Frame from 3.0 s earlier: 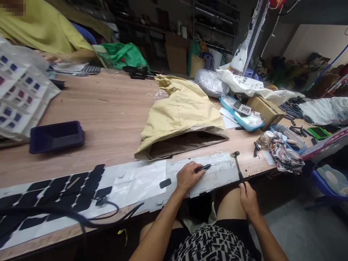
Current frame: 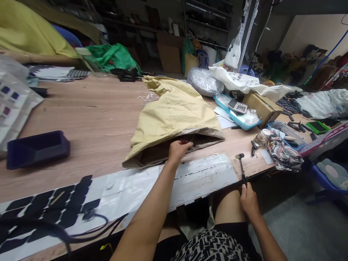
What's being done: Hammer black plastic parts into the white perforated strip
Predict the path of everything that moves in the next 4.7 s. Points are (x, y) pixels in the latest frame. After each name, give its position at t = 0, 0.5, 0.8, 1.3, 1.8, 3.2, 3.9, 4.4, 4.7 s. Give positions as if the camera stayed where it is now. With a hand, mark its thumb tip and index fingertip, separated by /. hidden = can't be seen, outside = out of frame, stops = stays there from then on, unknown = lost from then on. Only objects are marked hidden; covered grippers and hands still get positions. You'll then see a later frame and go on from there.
small hammer: (243, 171) (238, 173) (223, 181) (218, 182) (232, 175) (241, 171) (232, 175) (215, 184) (212, 187)
right hand: (244, 185)/(241, 187) (240, 186)/(238, 191) (229, 195)/(228, 198) (225, 197)/(223, 201) (236, 188)/(235, 190) (244, 185)/(242, 189) (236, 189)/(234, 193) (224, 198)/(222, 200) (221, 201)/(219, 203)

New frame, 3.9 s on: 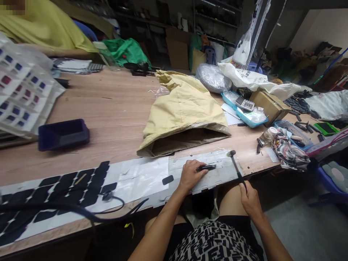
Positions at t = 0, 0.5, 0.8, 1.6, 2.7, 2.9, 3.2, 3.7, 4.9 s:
small hammer: (238, 170) (221, 178) (218, 180) (246, 167) (245, 168) (245, 168) (245, 168) (237, 171) (247, 168)
black plastic part: hidden hidden hidden hidden hidden (200, 137) (205, 166) (207, 166) (207, 172)
left hand: (206, 169)/(206, 165) (206, 169)/(206, 166) (206, 169)/(206, 167) (202, 201)/(205, 195) unknown
right hand: (241, 184)/(239, 188) (229, 192)/(227, 193) (226, 194)/(224, 196) (247, 181)/(245, 184) (247, 182)/(245, 185) (247, 182)/(245, 184) (247, 182)/(245, 184) (240, 185)/(238, 189) (247, 180)/(245, 184)

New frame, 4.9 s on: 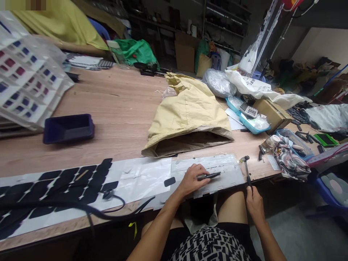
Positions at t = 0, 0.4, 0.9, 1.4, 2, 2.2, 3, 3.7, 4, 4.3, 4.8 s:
small hammer: (248, 174) (247, 173) (246, 173) (246, 174) (247, 174) (241, 176) (222, 184) (249, 174) stops
black plastic part: hidden hidden hidden hidden (211, 171) (211, 170) (210, 171) (201, 195) hidden hidden hidden
left hand: (208, 179)/(209, 176) (203, 205)/(208, 195) unknown
right hand: (249, 187)/(246, 191) (248, 188)/(246, 191) (248, 189)/(246, 191) (248, 189)/(246, 192) (248, 188)/(246, 192) (244, 191)/(241, 196) (230, 199)/(228, 199) (249, 189)/(247, 191) stops

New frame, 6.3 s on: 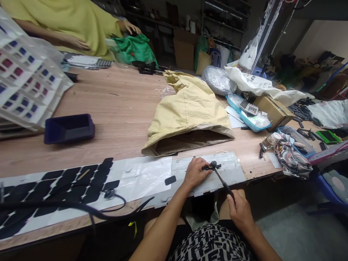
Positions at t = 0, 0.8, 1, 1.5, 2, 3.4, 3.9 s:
small hammer: (223, 181) (249, 172) (249, 172) (248, 172) (248, 172) (228, 180) (221, 182)
black plastic part: (210, 167) (212, 187) hidden hidden hidden hidden hidden
left hand: (211, 170)/(211, 167) (211, 187)/(210, 185) (208, 203)/(210, 198) (197, 136)/(193, 138) unknown
right hand: (230, 196)/(228, 198) (249, 186)/(247, 189) (249, 187)/(247, 189) (249, 187)/(247, 189) (249, 187)/(247, 190) (233, 192)/(231, 191) (228, 193)/(225, 191)

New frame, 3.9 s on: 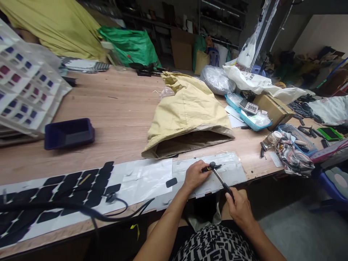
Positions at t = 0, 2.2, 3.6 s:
small hammer: (222, 182) (249, 172) (229, 183)
left hand: (210, 170)/(211, 169) (191, 143)/(189, 143) (209, 173)/(210, 169)
right hand: (229, 193)/(227, 191) (250, 185)/(250, 189) (233, 195)/(231, 195)

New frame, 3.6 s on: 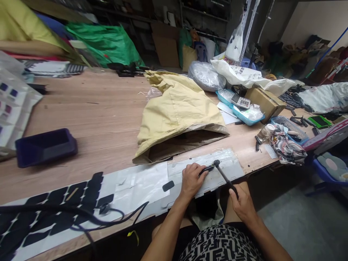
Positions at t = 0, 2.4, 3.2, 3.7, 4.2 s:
small hammer: (227, 179) (244, 168) (231, 176) (223, 178) (239, 168)
black plastic part: hidden (184, 142) (210, 167) stops
left hand: (207, 171)/(207, 167) (190, 145)/(188, 144) (210, 169)/(211, 166) stops
right hand: (232, 190)/(229, 190) (248, 180)/(246, 184) (237, 187)/(233, 189) (230, 190)/(228, 193) (243, 181)/(241, 183)

